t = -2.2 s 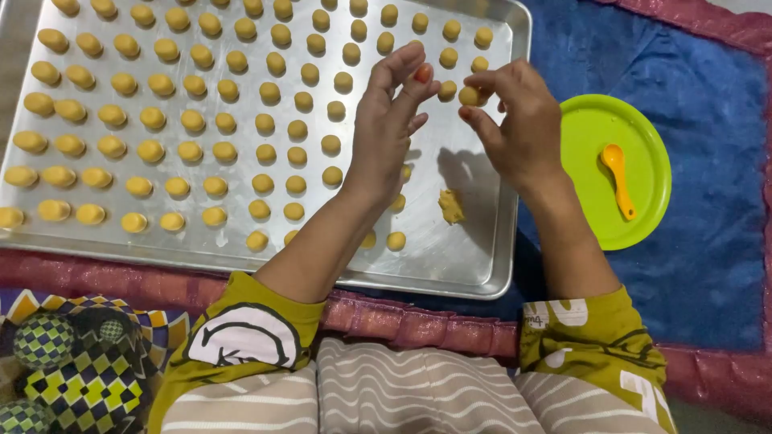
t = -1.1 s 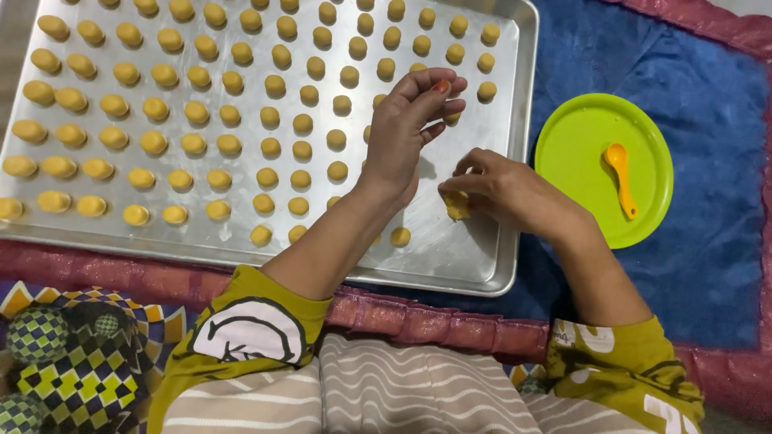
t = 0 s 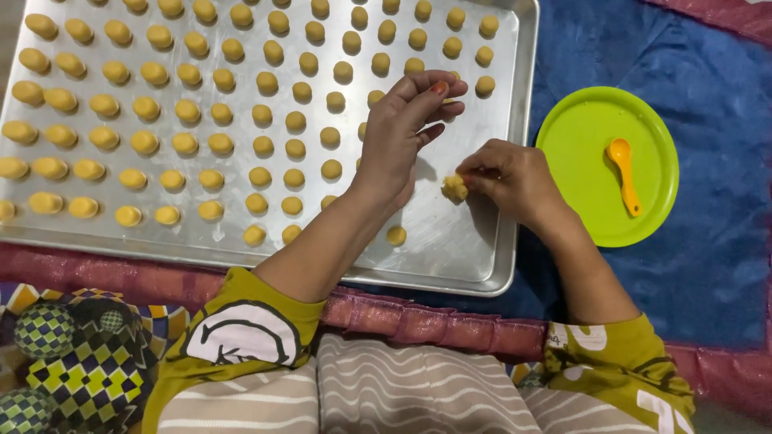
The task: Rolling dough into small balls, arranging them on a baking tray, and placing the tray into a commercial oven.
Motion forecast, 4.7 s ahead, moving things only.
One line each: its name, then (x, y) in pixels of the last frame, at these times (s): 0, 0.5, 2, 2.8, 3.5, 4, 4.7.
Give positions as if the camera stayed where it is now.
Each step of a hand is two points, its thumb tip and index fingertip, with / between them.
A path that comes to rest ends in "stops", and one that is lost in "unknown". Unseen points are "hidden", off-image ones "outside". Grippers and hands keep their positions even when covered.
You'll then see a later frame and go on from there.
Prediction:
small yellow dough ball: hidden (475, 177) hidden (460, 141) (446, 155) hidden hidden
left hand: (443, 88)/(454, 82) (444, 91)/(458, 83) (451, 94)/(461, 89) (440, 82)/(483, 90) (452, 98)/(497, 86) (430, 161)/(501, 104) (388, 226)/(404, 104)
right hand: (465, 180)/(460, 170) (482, 188)/(468, 175) (503, 190)/(483, 193) (467, 148)/(462, 132) (461, 149)/(461, 78) (436, 220)/(435, 73) (423, 240)/(407, 110)

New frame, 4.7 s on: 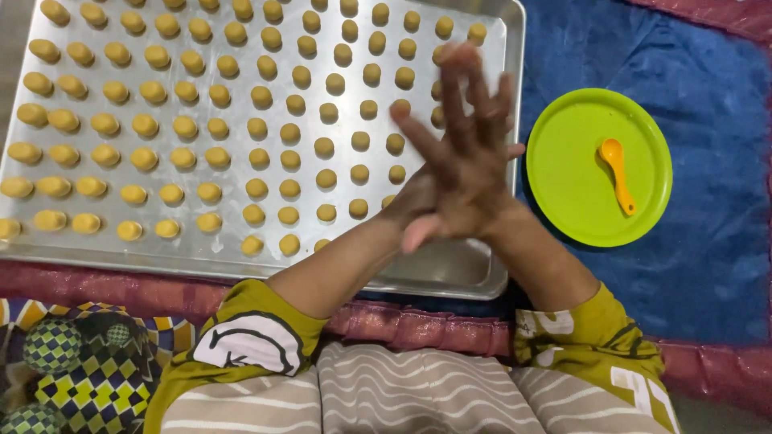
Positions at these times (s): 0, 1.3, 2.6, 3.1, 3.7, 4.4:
small yellow dough ball: hidden hidden (444, 158) (432, 130) (457, 126) (475, 124)
left hand: (385, 237)/(396, 119) (450, 96)/(502, 88) (396, 85)/(491, 79) (379, 75)/(456, 74) (458, 107)/(467, 114) (430, 94)/(439, 86)
right hand: (418, 250)/(397, 125) (383, 281)/(351, 176) (420, 212)/(415, 87) (435, 135)/(428, 106) (445, 106)/(464, 99) (482, 124)/(477, 117)

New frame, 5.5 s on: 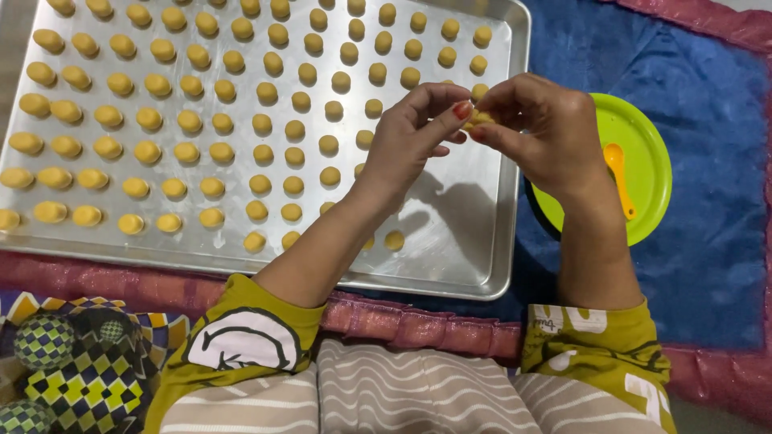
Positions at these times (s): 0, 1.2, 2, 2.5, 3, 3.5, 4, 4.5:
yellow dough lump: (479, 119) (513, 99) hidden hidden hidden hidden hidden hidden
left hand: (464, 107)/(467, 98) (481, 149)/(489, 139) (417, 78)/(480, 78) (442, 102)/(474, 138) (436, 109)/(507, 94) (407, 129)/(473, 77) (454, 172)/(486, 111) (430, 107)/(488, 70)
right hand: (467, 131)/(480, 108) (506, 118)/(510, 81) (414, 139)/(418, 142) (420, 194)/(418, 80) (433, 222)/(433, 80) (385, 287)/(358, 168) (403, 278)/(386, 154) (428, 228)/(434, 88)

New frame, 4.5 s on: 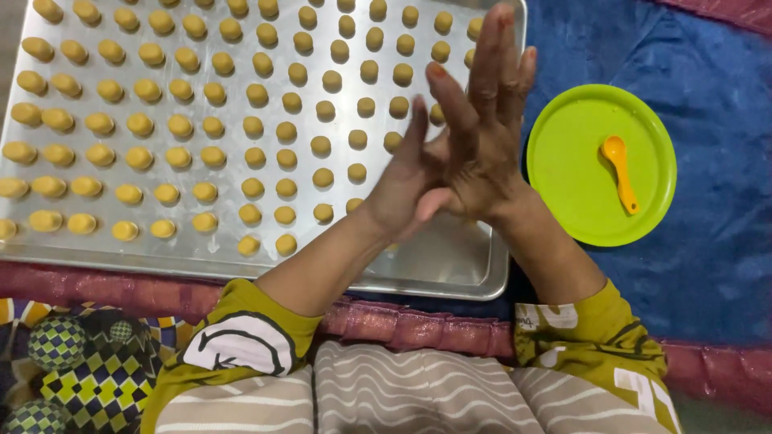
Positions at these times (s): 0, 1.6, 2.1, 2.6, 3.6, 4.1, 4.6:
left hand: (415, 108)/(477, 67) (412, 98)/(489, 71) (406, 102)/(483, 87) (443, 123)/(488, 100) (462, 115)/(461, 119) (460, 115)/(465, 111) (443, 100)/(430, 68)
right hand: (417, 231)/(418, 89) (404, 245)/(400, 119) (384, 285)/(350, 174) (420, 228)/(426, 90) (449, 99)/(461, 96) (447, 98)/(453, 94) (445, 134)/(464, 118)

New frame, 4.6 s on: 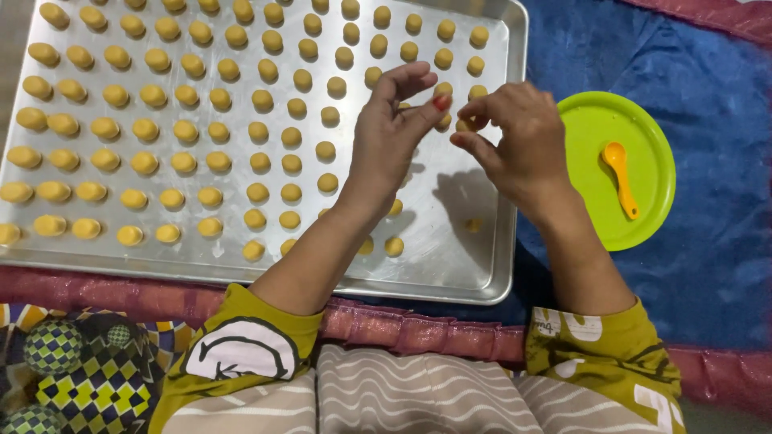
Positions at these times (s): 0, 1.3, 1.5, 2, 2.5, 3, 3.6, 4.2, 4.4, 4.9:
yellow dough lump: (464, 125) (443, 152) (443, 152) hidden hidden hidden hidden hidden hidden hidden
left hand: (445, 103)/(431, 72) (454, 122)/(465, 115) (455, 122)/(467, 114) (438, 108)/(480, 122) (364, 86)/(469, 66) (395, 121)/(452, 79) (389, 91)/(473, 83) (423, 150)/(480, 104) (375, 98)/(454, 70) (424, 132)/(477, 96)
right hand: (446, 137)/(465, 121) (436, 202)/(437, 207) (435, 218)/(431, 224) (423, 171)/(419, 166) (412, 180)/(426, 62) (385, 266)/(350, 137) (395, 223)/(386, 96) (411, 211)/(406, 74) (375, 272)/(345, 151) (411, 213)/(402, 83)

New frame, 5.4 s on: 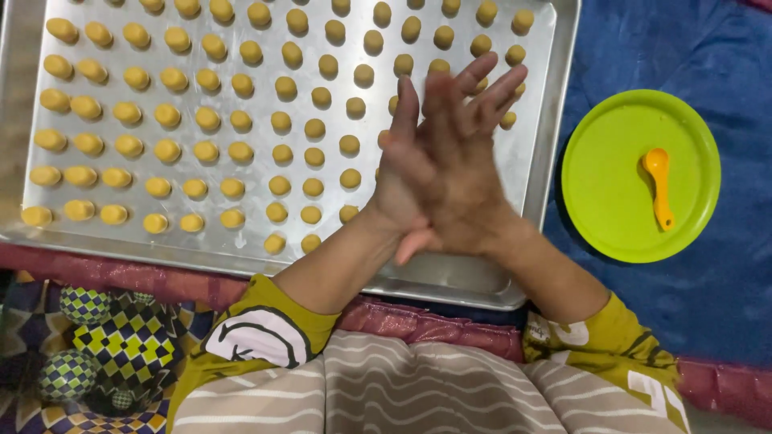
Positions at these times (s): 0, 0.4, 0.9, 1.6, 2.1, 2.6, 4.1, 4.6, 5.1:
small yellow dough scrap: hidden hidden hidden hidden hidden hidden (532, 113) (496, 160) hidden
left hand: (409, 86)/(500, 68) (415, 112)/(492, 77) (435, 99)/(505, 77) (425, 112)/(489, 75) (443, 99)/(517, 89) (400, 134)/(457, 85) (479, 108)/(480, 84) (469, 113)/(480, 103) (478, 120)/(488, 113)
right hand: (399, 258)/(393, 119) (402, 263)/(390, 123) (412, 252)/(392, 129) (420, 238)/(417, 97) (443, 205)/(445, 70) (416, 217)/(420, 88) (527, 115)/(529, 102) (501, 154)/(505, 149) (496, 146)/(511, 141)

